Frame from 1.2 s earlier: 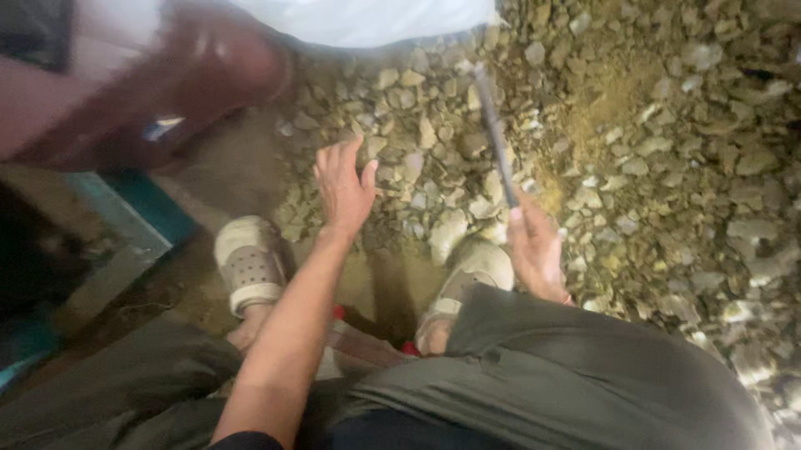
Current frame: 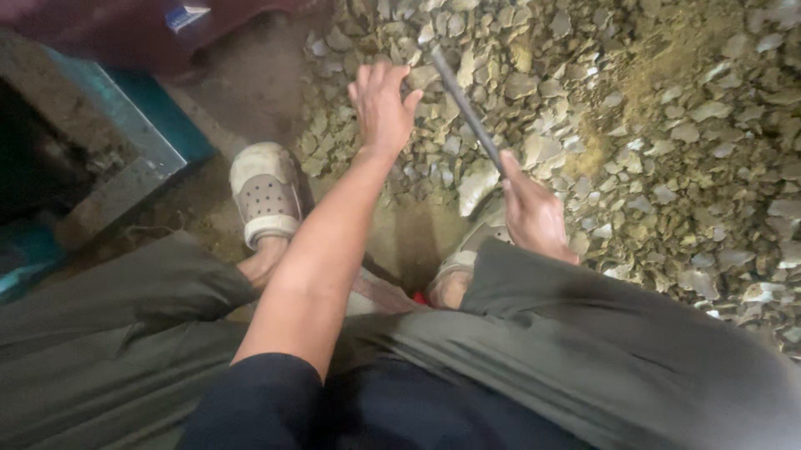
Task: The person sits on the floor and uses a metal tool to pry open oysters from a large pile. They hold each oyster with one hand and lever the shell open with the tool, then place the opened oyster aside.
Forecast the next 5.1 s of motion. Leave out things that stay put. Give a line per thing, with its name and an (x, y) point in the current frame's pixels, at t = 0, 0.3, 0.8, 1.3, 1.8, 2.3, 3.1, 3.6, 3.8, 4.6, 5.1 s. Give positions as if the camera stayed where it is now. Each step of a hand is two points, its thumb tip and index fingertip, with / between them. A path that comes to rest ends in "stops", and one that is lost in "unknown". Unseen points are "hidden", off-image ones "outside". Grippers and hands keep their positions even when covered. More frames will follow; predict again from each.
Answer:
dark metal rod: (469, 112) (452, 121) (461, 116) (456, 128) (501, 146) (527, 140) (498, 137) (500, 139) (499, 135) (509, 135) (465, 126)
large pale oyster shell: (477, 188) (477, 188) (477, 188) (477, 188) (477, 188) (477, 188) (477, 188) (477, 188) (477, 188) (431, 101) (398, 80)
left hand: (413, 103)/(402, 78) (411, 102)/(400, 77) (412, 105)/(399, 82) (409, 104)/(398, 79) (447, 123)/(434, 99) (453, 129)/(451, 101) (449, 113)/(444, 91) (448, 119)/(442, 99) (465, 154)/(452, 143) (420, 115)/(408, 107) (400, 122)/(405, 113)
right hand: (505, 187)/(505, 155) (500, 189)/(502, 157) (501, 187)/(498, 155) (501, 191)/(498, 161) (532, 212)/(540, 185) (545, 216)/(554, 189) (526, 209)/(532, 184) (535, 204)/(536, 181) (535, 203)/(541, 177) (538, 198)/(544, 175) (507, 186)/(507, 157)

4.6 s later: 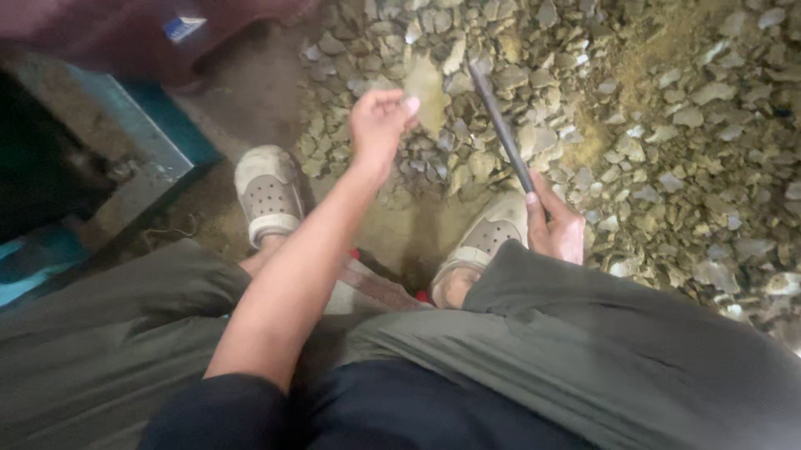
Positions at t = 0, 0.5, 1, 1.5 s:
dark metal rod: (501, 127) (457, 119) (512, 200) (361, 282)
large pale oyster shell: (425, 95) (395, 76) stops
left hand: (415, 109)/(403, 102) (394, 116)/(399, 108) (207, 304)/(219, 273) (96, 392)/(121, 333)
right hand: (531, 191)/(537, 168) (501, 180)/(500, 150) (634, 288)/(596, 224) (399, 312)/(402, 292)

